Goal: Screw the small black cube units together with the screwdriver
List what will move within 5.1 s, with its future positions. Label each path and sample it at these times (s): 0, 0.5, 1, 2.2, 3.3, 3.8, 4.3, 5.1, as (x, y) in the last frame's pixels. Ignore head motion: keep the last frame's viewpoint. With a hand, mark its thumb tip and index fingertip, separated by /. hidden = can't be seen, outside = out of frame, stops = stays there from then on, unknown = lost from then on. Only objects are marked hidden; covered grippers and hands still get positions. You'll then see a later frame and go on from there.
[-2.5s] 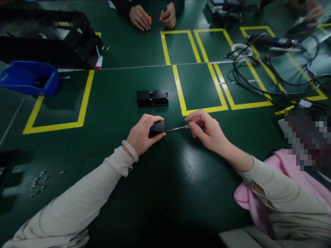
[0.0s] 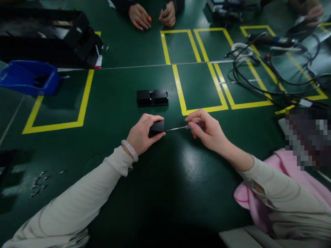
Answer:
right hand: (188, 125)/(187, 122) (188, 125)/(187, 118) (187, 126)/(187, 125) (187, 124)/(191, 126) (188, 124)/(185, 124) (189, 125)/(184, 120) (186, 130)/(183, 129) (187, 129)/(182, 128)

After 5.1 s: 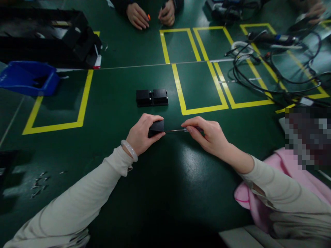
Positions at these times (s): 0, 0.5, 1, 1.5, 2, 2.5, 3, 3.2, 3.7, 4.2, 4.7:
right hand: (187, 129)/(182, 128) (187, 128)/(181, 124) (187, 128)/(182, 125) (187, 128)/(183, 124) (188, 126)/(183, 123) (188, 127)/(183, 123) (188, 128)/(182, 125) (187, 128)/(182, 126) (187, 129)/(182, 126) (188, 127)/(183, 119) (188, 128)/(184, 123)

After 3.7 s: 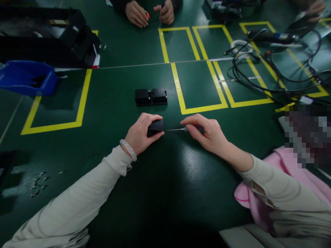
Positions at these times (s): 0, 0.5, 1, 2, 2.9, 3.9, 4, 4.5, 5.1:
right hand: (186, 128)/(181, 125) (188, 126)/(182, 118) (187, 127)/(183, 122) (185, 127)/(187, 129) (186, 127)/(189, 129) (186, 126)/(189, 126) (186, 127)/(189, 126) (187, 126)/(186, 123) (187, 126)/(186, 125)

